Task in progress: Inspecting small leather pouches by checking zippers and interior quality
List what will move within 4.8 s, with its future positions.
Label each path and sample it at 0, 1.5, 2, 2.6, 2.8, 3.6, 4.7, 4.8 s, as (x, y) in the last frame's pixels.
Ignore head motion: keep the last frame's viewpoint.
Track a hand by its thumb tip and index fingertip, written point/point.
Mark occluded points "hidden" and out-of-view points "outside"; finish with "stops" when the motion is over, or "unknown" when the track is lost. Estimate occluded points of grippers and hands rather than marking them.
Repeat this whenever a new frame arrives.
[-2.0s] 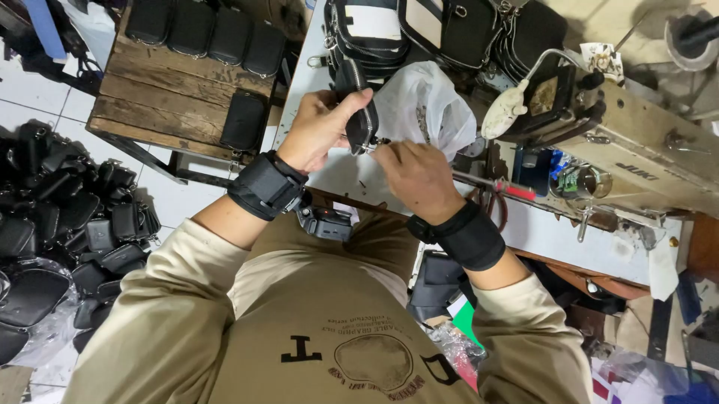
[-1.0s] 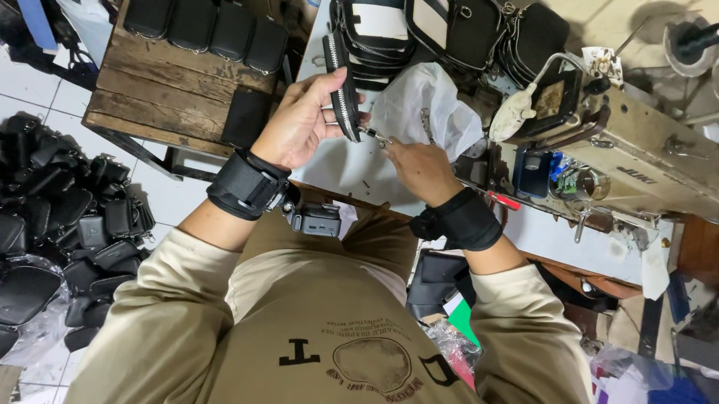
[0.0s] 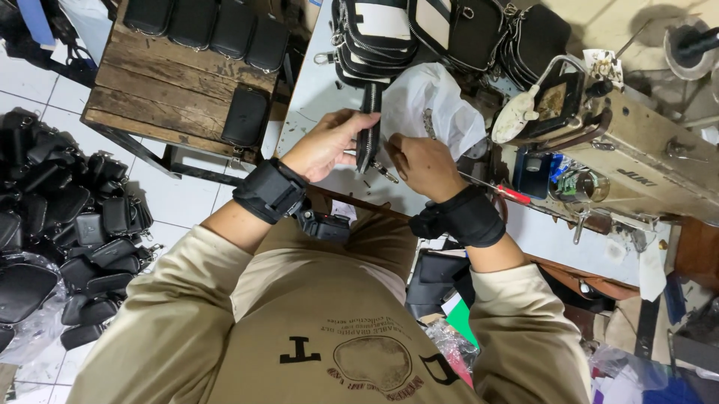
small black zippered leather pouch: (368, 127) (357, 103) (356, 103) (365, 162) (357, 162) (358, 169) (359, 163) (362, 164)
left hand: (381, 113)/(374, 119) (352, 101)/(371, 98) (356, 105)/(368, 100) (365, 201)/(374, 145) (350, 200)/(359, 148) (370, 149)/(373, 141) (359, 137)/(360, 138) (365, 139)/(366, 137)
right hand: (394, 149)/(395, 156) (374, 164)/(383, 158) (364, 163)/(376, 154) (379, 156)/(378, 145) (362, 165)/(367, 153) (380, 140)/(370, 126) (394, 186)/(397, 168) (402, 182)/(400, 176)

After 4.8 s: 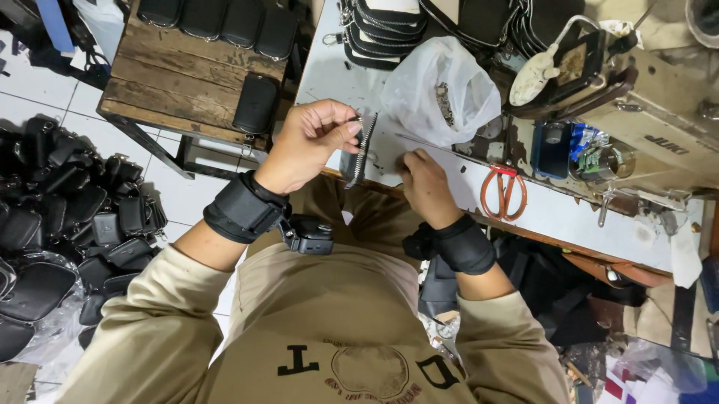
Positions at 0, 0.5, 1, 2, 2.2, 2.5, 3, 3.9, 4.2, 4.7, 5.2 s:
left hand: (360, 125)/(361, 123) (367, 132)/(373, 127) (365, 133)/(372, 125) (361, 131)/(367, 124) (362, 131)/(367, 124) (364, 131)/(369, 121) (365, 122)/(368, 122) (360, 137)/(363, 143) (360, 146)/(361, 150) (362, 138)/(365, 140) (368, 124)/(368, 135)
right hand: (404, 173)/(402, 166) (390, 128)/(388, 115) (386, 122)/(380, 111) (373, 116)/(372, 109) (372, 116)/(371, 108) (369, 115)/(369, 107) (375, 113)/(370, 98) (363, 152)/(367, 154) (362, 158)/(366, 162) (364, 156)/(380, 133) (364, 146)/(376, 138)

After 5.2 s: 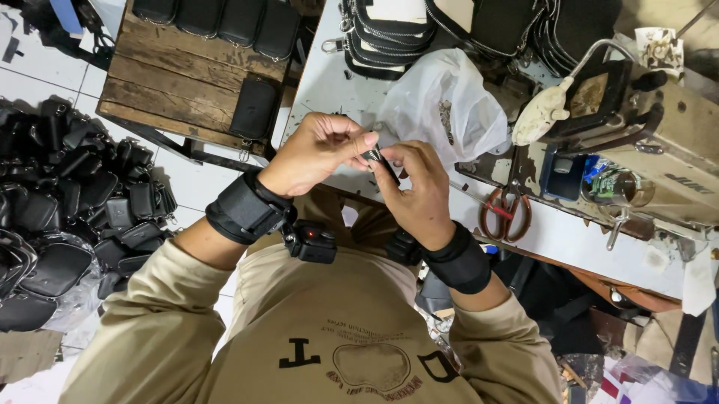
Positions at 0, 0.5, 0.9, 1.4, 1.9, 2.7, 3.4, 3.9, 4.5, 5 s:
small black zippered leather pouch: (380, 163) (381, 161) (378, 157) (382, 156) (357, 163) (357, 162) (361, 163) (363, 138) (360, 148) (368, 164)
long red-handled screwdriver: (461, 192) (461, 192) (461, 192) (461, 192) (452, 187) (450, 187) (464, 163) (454, 184) (451, 185) (432, 181)
left hand: (378, 139)/(377, 148) (381, 143)/(381, 152) (379, 141)/(380, 153) (388, 157)/(385, 152) (367, 139)/(370, 143) (364, 136)/(364, 143) (382, 125)/(373, 135) (372, 187)/(364, 123) (368, 185)/(369, 132) (369, 190)/(378, 147)
right hand: (373, 159)/(385, 153) (374, 157)/(385, 154) (379, 157)/(388, 150) (378, 152)/(384, 151) (418, 177)/(423, 168) (416, 162)/(405, 156) (366, 148)/(390, 157) (373, 173)/(385, 180) (364, 175)/(382, 175) (381, 149)/(386, 137)

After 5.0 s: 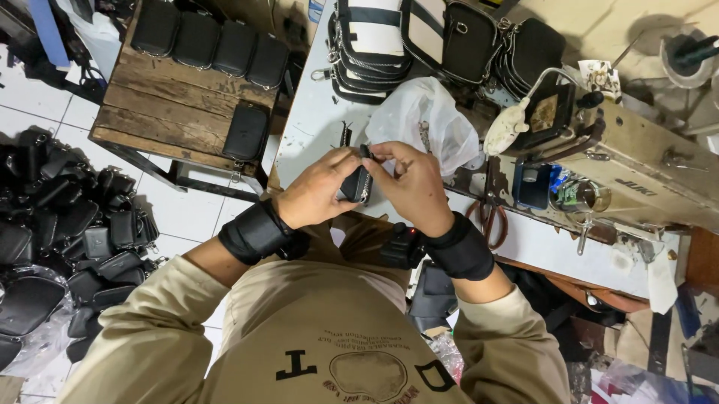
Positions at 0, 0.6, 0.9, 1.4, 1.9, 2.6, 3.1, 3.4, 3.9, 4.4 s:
small black zippered leather pouch: (357, 177) (356, 182) (356, 181) (354, 179) (354, 179) (336, 169) (329, 164) (332, 166) (334, 169) (344, 178)
long red-handled screwdriver: (418, 183) (412, 190) (415, 188) (420, 184) (426, 180) (425, 178) (444, 190) (453, 195) (451, 195) (446, 198)
left hand: (358, 203)/(365, 162) (358, 205)/(369, 160) (357, 204)/(368, 157) (358, 205)/(365, 155) (356, 205)/(367, 155) (332, 190)/(352, 151) (319, 184)/(346, 146) (319, 189)/(348, 152) (330, 195)/(350, 148) (341, 198)/(362, 160)
right hand: (368, 162)/(372, 152) (372, 176)/(373, 171) (379, 178)/(372, 173) (373, 170)/(365, 159) (390, 164)/(391, 151) (402, 174)/(406, 159) (423, 181)/(407, 178) (427, 182)/(408, 180) (425, 181)/(404, 178) (401, 178)/(385, 173)

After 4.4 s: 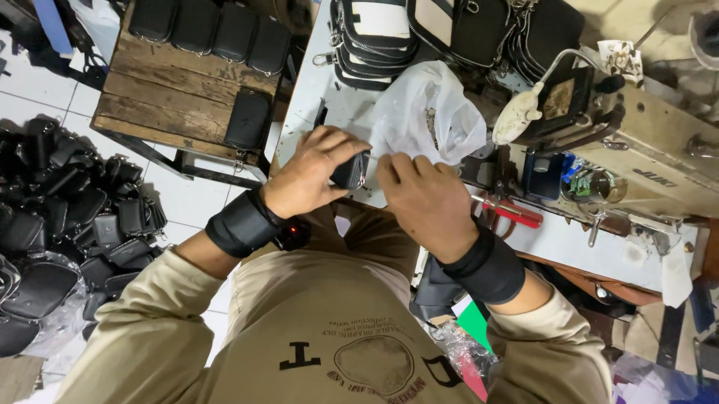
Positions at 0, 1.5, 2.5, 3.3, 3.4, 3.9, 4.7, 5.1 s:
small black zippered leather pouch: (349, 168) (354, 160) (365, 174) (361, 181) stops
long red-handled screwdriver: (455, 192) (407, 171) (420, 151) (418, 164) (419, 164) (402, 187) stops
left hand: (347, 189)/(368, 150) (361, 187)/(370, 135) (374, 199)/(375, 152) (375, 203)/(372, 158) stops
right hand: (408, 170)/(391, 164) (362, 171)/(378, 138) (380, 148)/(388, 138) (368, 162)/(380, 148) (368, 161)/(376, 149) (365, 172)/(367, 159) (365, 169)/(363, 152) (374, 168)/(368, 162)

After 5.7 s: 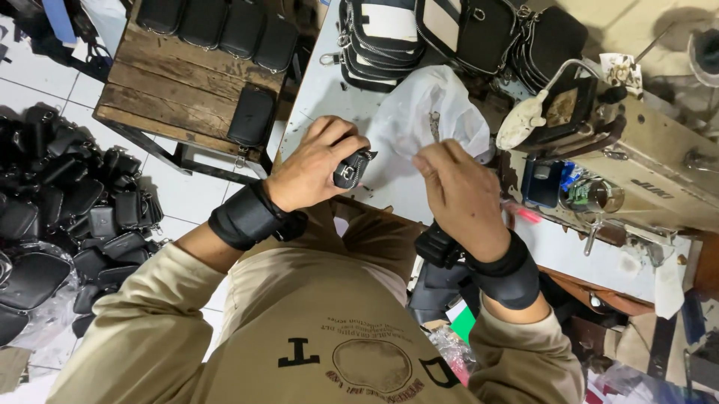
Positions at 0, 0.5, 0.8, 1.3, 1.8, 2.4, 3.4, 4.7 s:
small black zippered leather pouch: (352, 168) (350, 167) (348, 167) (360, 178) (356, 167) (350, 163) (346, 143) (280, 159)
long red-handled screwdriver: (466, 189) (479, 196) (476, 195) (457, 195) (482, 195) (469, 183) (454, 179) (432, 181)
left hand: (356, 186)/(365, 145) (340, 185)/(359, 152) (336, 187)/(357, 154) (356, 192)/(374, 163) (359, 188)/(374, 146) (359, 184)/(373, 140) (346, 132)/(332, 107) (262, 179)/(256, 156)
right hand: (420, 165)/(425, 168) (415, 171)/(411, 176) (416, 173)/(413, 182) (397, 174)/(396, 185) (426, 175)/(417, 179) (410, 166)/(405, 170) (406, 167)/(406, 160) (308, 144)/(307, 124)

